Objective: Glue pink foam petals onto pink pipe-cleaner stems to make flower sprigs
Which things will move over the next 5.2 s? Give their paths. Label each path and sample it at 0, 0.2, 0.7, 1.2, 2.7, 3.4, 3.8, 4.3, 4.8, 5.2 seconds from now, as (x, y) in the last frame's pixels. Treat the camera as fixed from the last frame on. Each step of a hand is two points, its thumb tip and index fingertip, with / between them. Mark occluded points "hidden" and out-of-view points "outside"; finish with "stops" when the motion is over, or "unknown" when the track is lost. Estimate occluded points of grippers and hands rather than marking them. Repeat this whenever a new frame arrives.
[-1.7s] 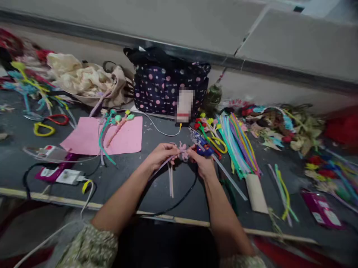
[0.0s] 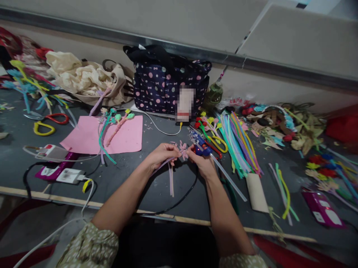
left hand: (184, 155)/(180, 156) (183, 155)/(180, 157) (184, 155)/(181, 156) (183, 152)/(179, 155) (182, 153)/(179, 156) (183, 153)/(179, 157) (183, 154)/(179, 157) (183, 154)/(180, 156) (182, 151)/(182, 154) (178, 143)/(177, 143)
right hand: (187, 150)/(190, 150) (186, 150)/(190, 150) (187, 150)/(190, 149) (188, 148)/(191, 149) (188, 148)/(191, 148) (187, 148)/(190, 149) (187, 149)/(190, 149) (187, 148)/(190, 149) (190, 146)/(191, 147) (193, 146)/(189, 149)

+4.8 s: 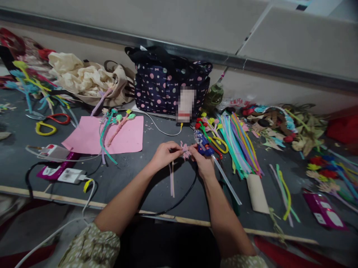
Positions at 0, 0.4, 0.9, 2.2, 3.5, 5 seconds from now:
pink pipe-cleaner flower sprig: (176, 155) (170, 153) (165, 150) stops
blue hot glue gun: (204, 147) (205, 148) (195, 152) (193, 152) (193, 153) hidden
left hand: (183, 152)/(182, 154) (179, 143)/(178, 144) (174, 139)/(172, 139) stops
right hand: (191, 147)/(192, 147) (194, 146)/(189, 149) (184, 154)/(183, 154) (181, 155)/(181, 154) (180, 157)/(182, 156) unknown

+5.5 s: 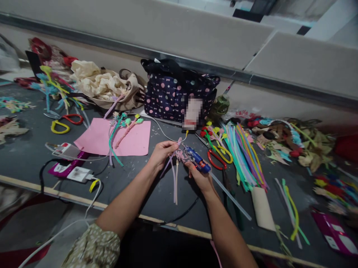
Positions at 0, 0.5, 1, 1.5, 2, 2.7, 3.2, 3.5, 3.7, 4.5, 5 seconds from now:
pink pipe-cleaner flower sprig: (172, 156) (171, 154) (171, 155) (173, 156) (178, 160) (178, 159) (178, 161) stops
blue hot glue gun: (198, 161) (214, 152) (202, 154) (209, 152) (210, 153) stops
left hand: (181, 146)/(178, 146) (180, 143)/(176, 144) (179, 144)/(176, 144) (182, 147)/(180, 147) (187, 154)/(185, 154) (187, 153)/(184, 155) (189, 157)/(186, 159) (189, 158)/(185, 159) (189, 160)/(185, 161) (188, 161)/(186, 162) (187, 163)/(185, 163)
right hand: (186, 162)/(188, 164) (204, 154)/(204, 155) (200, 161)/(202, 158) (197, 155)/(200, 156) unknown

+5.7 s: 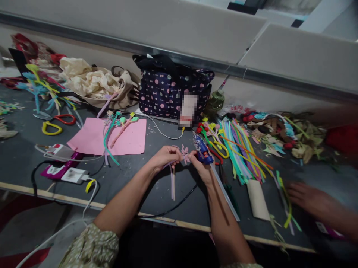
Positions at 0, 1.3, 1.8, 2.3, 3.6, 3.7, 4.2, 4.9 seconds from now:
pink pipe-cleaner flower sprig: (174, 159) (174, 160) (173, 160) (173, 158) (169, 153) (168, 153) (171, 155) (171, 155)
blue hot glue gun: (202, 151) (205, 151) (204, 152) (211, 151) (201, 154) (199, 155) (196, 155) (196, 156)
left hand: (182, 159)/(182, 160) (185, 157)/(182, 159) (186, 158)/(182, 159) (184, 152)/(182, 155) (176, 144)/(175, 142) stops
right hand: (190, 154)/(193, 156) (191, 154)/(194, 155) (191, 154)/(193, 154) (197, 151)/(197, 152) (192, 155)/(186, 162) (190, 157)/(185, 163) (186, 158)/(184, 165) (185, 158)/(184, 164)

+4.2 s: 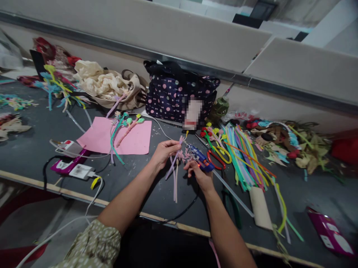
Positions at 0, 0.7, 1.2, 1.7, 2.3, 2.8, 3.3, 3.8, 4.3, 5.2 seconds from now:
right hand: (190, 160)/(188, 167) (189, 161)/(188, 166) (189, 161)/(188, 168) (188, 161)/(188, 165) (186, 162)/(188, 165) (187, 163)/(187, 165) (186, 163)/(187, 165) (186, 163)/(187, 166) (186, 163)/(187, 165) (198, 157)/(200, 156)

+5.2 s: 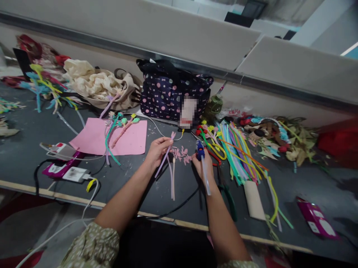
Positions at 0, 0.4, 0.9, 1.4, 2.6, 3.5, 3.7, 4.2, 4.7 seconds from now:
pink pipe-cleaner flower sprig: (167, 153) (167, 153) (168, 154) (171, 156) (174, 158) (175, 161) stops
blue hot glue gun: (200, 150) (194, 153) (202, 150) (203, 151) (203, 152) (211, 153) stops
left hand: (174, 141)/(172, 141) (175, 142)/(172, 141) (177, 144)/(174, 143) (180, 148)/(178, 147) (183, 151)/(180, 150) (186, 157)/(182, 156) stops
right hand: (194, 155)/(196, 154) (193, 158)/(195, 156) (192, 154)/(194, 154) (191, 153)/(191, 152) (189, 153)/(189, 153) (195, 153)/(197, 154) (194, 153)/(197, 154) (193, 153)/(195, 155) (192, 153)/(194, 154)

